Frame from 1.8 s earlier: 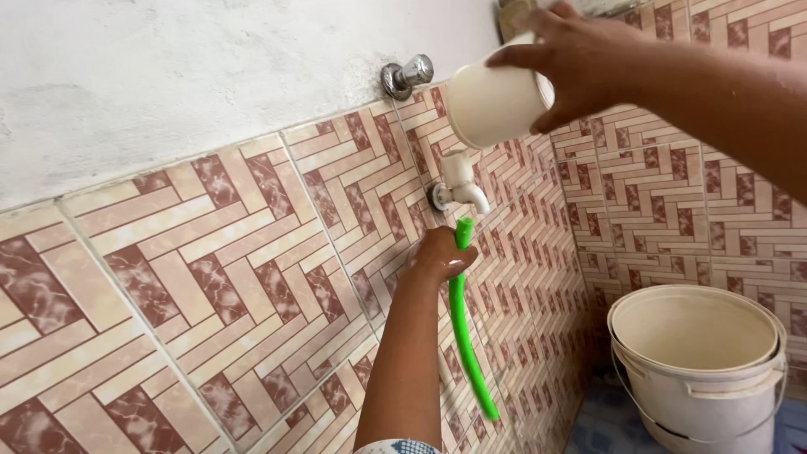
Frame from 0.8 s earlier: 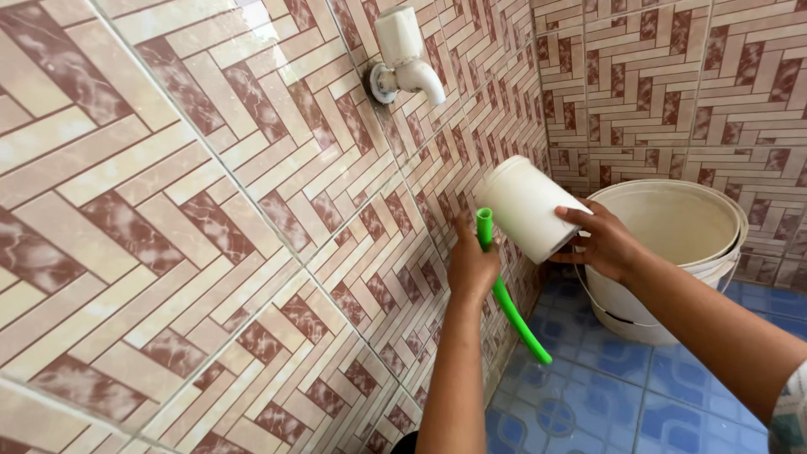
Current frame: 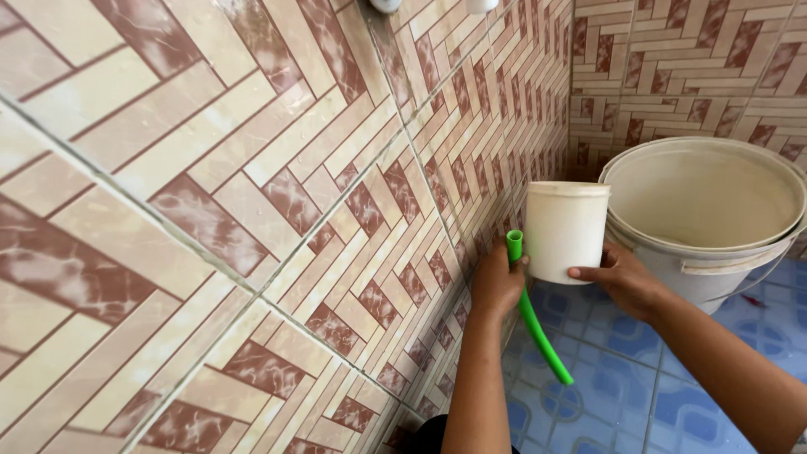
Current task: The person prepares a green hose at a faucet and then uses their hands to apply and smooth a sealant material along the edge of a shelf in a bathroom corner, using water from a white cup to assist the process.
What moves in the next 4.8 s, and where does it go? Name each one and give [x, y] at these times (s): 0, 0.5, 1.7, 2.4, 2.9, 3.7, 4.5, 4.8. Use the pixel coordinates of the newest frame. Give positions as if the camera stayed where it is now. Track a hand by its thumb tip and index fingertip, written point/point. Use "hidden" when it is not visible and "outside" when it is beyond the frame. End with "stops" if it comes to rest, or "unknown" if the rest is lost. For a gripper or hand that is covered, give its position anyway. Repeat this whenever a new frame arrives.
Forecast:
white plastic cup: [566, 232] [565, 249] [548, 329] [548, 329] [548, 329] [548, 329] hidden hidden
green hose: [530, 315] [540, 329] [541, 254] [532, 326] [533, 269] [510, 192] [547, 162] [545, 149]
left hand: [525, 257]/[515, 244] [548, 262]/[533, 252] [540, 276]/[525, 258] [542, 258]/[515, 254] [535, 247]/[515, 245] [430, 117]/[389, 76] [461, 55]/[437, 33] [503, 69]/[497, 54]
right hand: [576, 269]/[570, 239] [558, 299]/[594, 260] [578, 347]/[624, 313] [586, 358]/[588, 335] [529, 283]/[532, 246] [489, 185]/[486, 120] [513, 151]/[528, 86] [522, 144]/[531, 82]

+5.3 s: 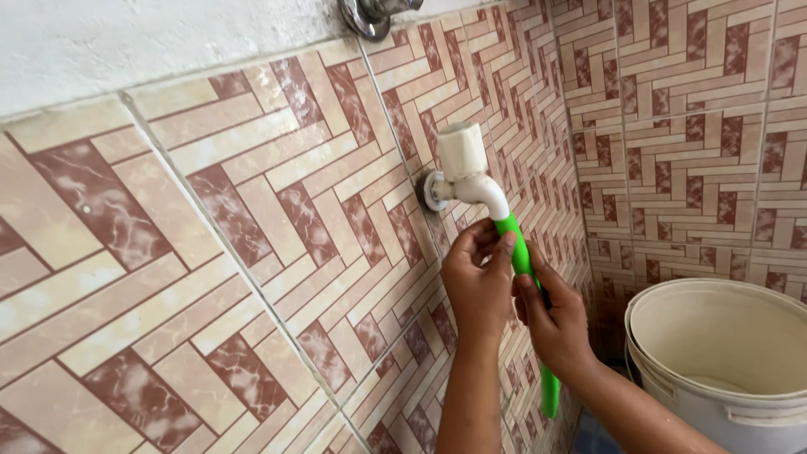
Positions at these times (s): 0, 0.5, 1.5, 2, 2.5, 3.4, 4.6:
green hose: [538, 309] [537, 309] [536, 301] [533, 314] [554, 318] [558, 330] [562, 324]
left hand: [509, 235]/[500, 221] [509, 227]/[500, 215] [507, 224]/[498, 216] [500, 228]/[501, 212] [509, 233]/[511, 222] [496, 226]/[506, 227] [491, 229]/[515, 221]
right hand: [523, 282]/[527, 243] [518, 277]/[524, 239] [522, 268]/[518, 238] [516, 259]/[516, 232] [530, 260]/[516, 274] [511, 243]/[509, 277] [517, 254]/[516, 278]

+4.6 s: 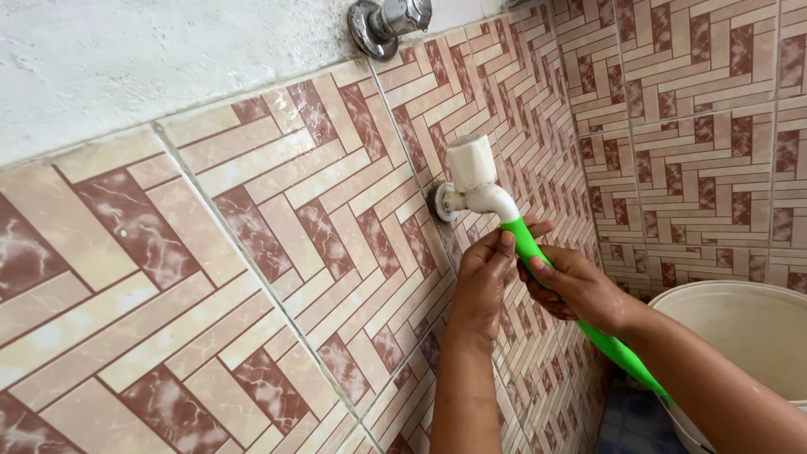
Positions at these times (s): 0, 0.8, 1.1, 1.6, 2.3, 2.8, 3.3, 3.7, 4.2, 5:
green hose: [585, 325] [517, 282] [514, 304] [385, 365] stops
left hand: [507, 234]/[531, 225] [502, 227]/[518, 235] [495, 218]/[495, 224] [544, 272]/[481, 241] outside outside outside outside outside outside
right hand: [532, 257]/[531, 282] [518, 289]/[517, 278] [505, 283]/[493, 257] [537, 284]/[539, 261] outside outside outside outside outside outside

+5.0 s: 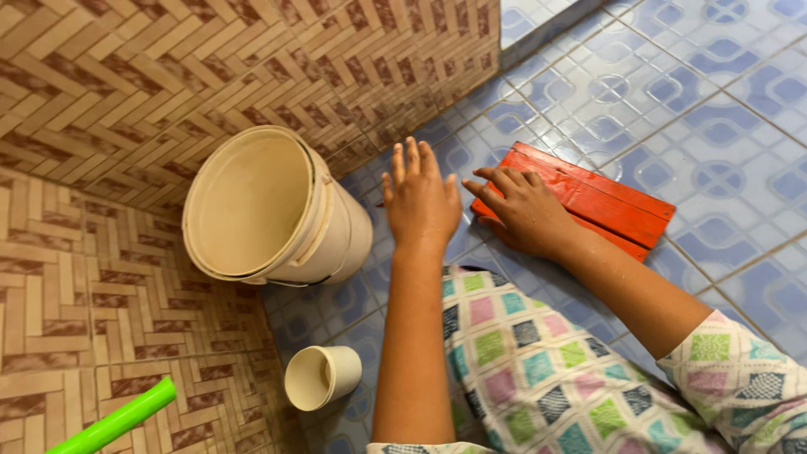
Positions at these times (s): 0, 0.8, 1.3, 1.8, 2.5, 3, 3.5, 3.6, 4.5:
dark steel wool scrubber: hidden hidden [492, 317] [492, 317] [492, 317] [462, 276] [430, 231] [428, 213] outside
left hand: [452, 180]/[420, 143] [427, 273]/[418, 250] [413, 270]/[395, 241] [397, 277]/[382, 249] [413, 292]/[400, 268] [399, 285]/[385, 266] [370, 239]/[368, 229] [371, 230]/[364, 212] unknown
right hand: [485, 222]/[469, 182] [471, 247]/[446, 225] [460, 202]/[419, 180] [421, 222]/[411, 220] [444, 312]/[440, 274] [413, 275]/[423, 255] [398, 226]/[416, 223] [394, 213]/[411, 211] outside

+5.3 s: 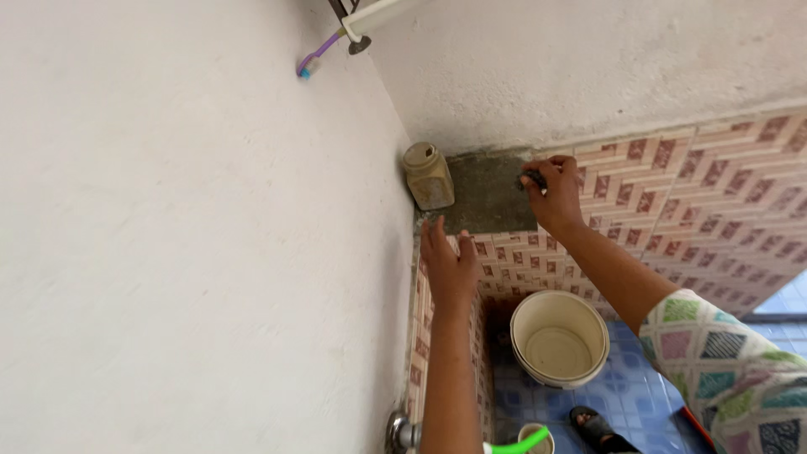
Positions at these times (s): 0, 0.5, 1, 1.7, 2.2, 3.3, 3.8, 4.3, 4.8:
dark steel wool scrubber: [532, 180] [510, 179] [498, 177] [440, 236] [411, 242] [420, 183] [464, 179] [490, 190] [468, 200]
beige jar with a hole in its lid: [429, 177] [424, 151] [437, 145] [412, 224] [429, 265] [386, 256] [382, 249] [384, 230] [383, 220]
left hand: [463, 228]/[440, 214] [448, 180]/[388, 178] [450, 180]/[403, 179] [448, 273]/[397, 261] [462, 311]/[427, 287] [444, 298]/[405, 266] [444, 271]/[393, 244] [449, 265]/[409, 239] [440, 263]/[393, 238]
right hand: [525, 176]/[528, 162] [512, 187]/[508, 178] [507, 182]/[491, 175] [446, 241]/[431, 230] [431, 241]/[415, 238] [434, 192]/[415, 184] [473, 188]/[458, 178] [486, 199]/[482, 187] [478, 205]/[459, 200]

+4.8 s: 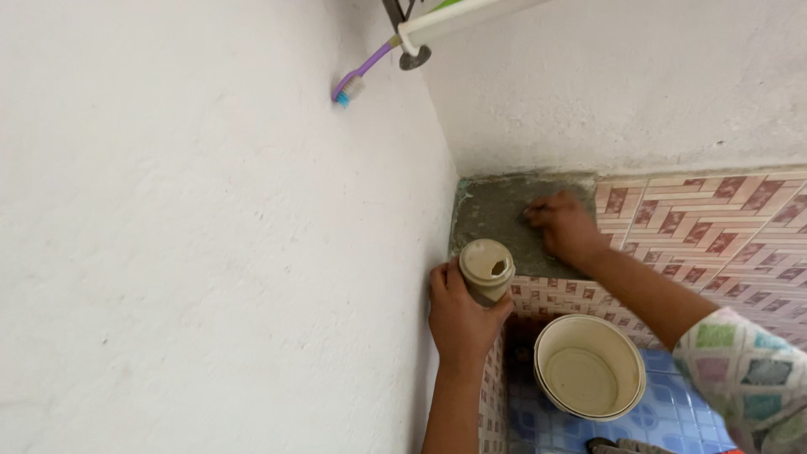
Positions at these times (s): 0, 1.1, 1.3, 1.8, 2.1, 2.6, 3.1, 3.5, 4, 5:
dark steel wool scrubber: [531, 216] [538, 261] [587, 191] [584, 184] [484, 193] [463, 188] [514, 189] [565, 188] [541, 188] [516, 206]
right hand: [546, 226]/[525, 218] [554, 270]/[533, 262] [595, 205]/[578, 196] [588, 200]/[583, 190] [493, 207]/[484, 200] [469, 202]/[463, 196] [518, 207]/[513, 201] [569, 201]/[559, 194] [553, 204]/[537, 190] [531, 222]/[514, 204]

